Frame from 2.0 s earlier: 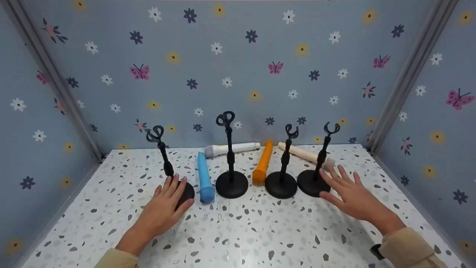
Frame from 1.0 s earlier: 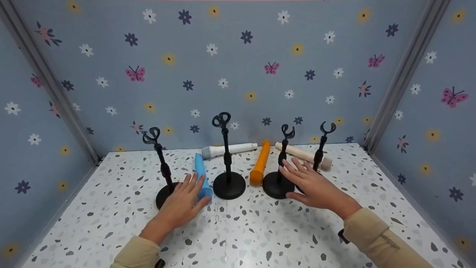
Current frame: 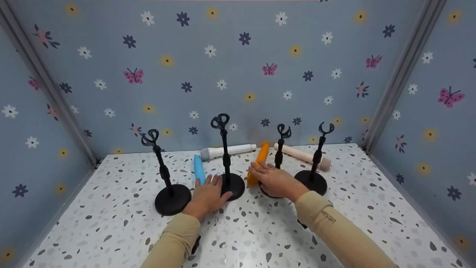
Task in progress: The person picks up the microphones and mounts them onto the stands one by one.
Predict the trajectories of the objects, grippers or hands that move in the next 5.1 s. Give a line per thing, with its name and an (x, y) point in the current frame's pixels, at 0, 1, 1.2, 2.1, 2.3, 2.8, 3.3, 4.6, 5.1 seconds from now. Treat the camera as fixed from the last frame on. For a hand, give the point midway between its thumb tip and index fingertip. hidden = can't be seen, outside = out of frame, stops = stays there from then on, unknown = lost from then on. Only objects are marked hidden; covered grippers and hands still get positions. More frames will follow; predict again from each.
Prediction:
orange microphone: (259, 165) (252, 179) (254, 185) (245, 178) (242, 171) (257, 168) (259, 172) (265, 172) (267, 170)
left hand: (221, 181) (222, 180) (222, 180) (222, 181) (222, 181) (223, 181) (222, 181) (224, 171) (230, 180)
right hand: (249, 172) (245, 183) (244, 185) (238, 173) (234, 170) (242, 161) (248, 171) (254, 172) (255, 171)

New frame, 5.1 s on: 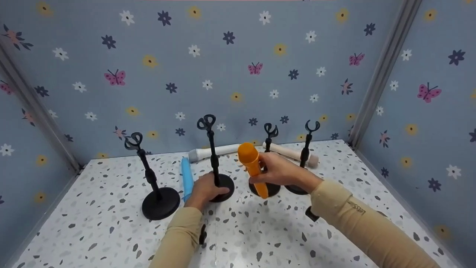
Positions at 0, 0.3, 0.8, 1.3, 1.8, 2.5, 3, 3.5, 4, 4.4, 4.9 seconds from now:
orange microphone: (254, 170) (254, 166) (268, 151) (278, 150) (291, 141) (275, 147) (276, 146) (298, 127) (280, 127) (268, 132) (260, 143)
black microphone stand: (214, 162) (217, 166) (223, 174) (235, 182) (249, 188) (249, 189) (249, 188) (253, 190) stops
left hand: (219, 181) (221, 187) (226, 197) (236, 206) (248, 213) (251, 184) (251, 182) (256, 180) (255, 174) (255, 165) (254, 169)
right hand: (243, 171) (242, 168) (251, 151) (258, 149) (275, 141) (260, 153) (260, 154) (272, 132) (254, 130) (244, 137) (243, 143)

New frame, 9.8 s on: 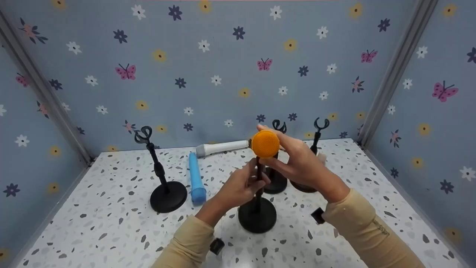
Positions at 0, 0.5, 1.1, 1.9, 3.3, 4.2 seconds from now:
left hand: (261, 172) (261, 172) (260, 170) (261, 173) (258, 183) (259, 179)
right hand: (256, 142) (280, 159) (256, 203) (250, 206) stops

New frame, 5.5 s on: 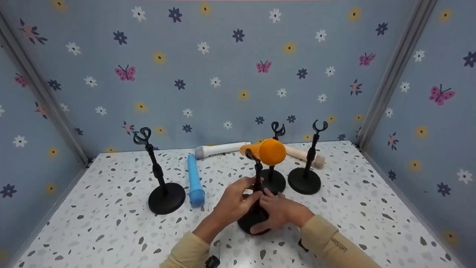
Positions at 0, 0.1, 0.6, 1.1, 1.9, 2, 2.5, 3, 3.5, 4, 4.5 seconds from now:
left hand: (258, 183) (258, 183) (257, 183) (258, 183) (261, 187) (262, 187) (260, 190) (259, 189) (258, 188) (245, 198) (244, 213)

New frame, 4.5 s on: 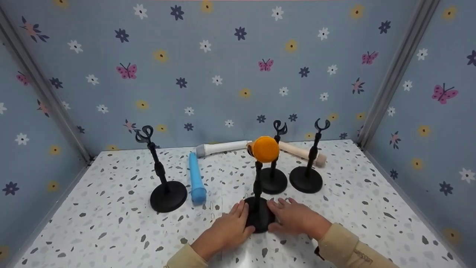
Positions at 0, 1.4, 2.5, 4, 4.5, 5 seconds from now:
orange microphone: (263, 149) (237, 130) (220, 118) stops
black microphone stand: (257, 187) (238, 170) (224, 158) stops
left hand: (246, 212) (228, 192) (218, 178) (221, 174) stops
right hand: (262, 212) (243, 192) (231, 178) (230, 155) (222, 144) (221, 150)

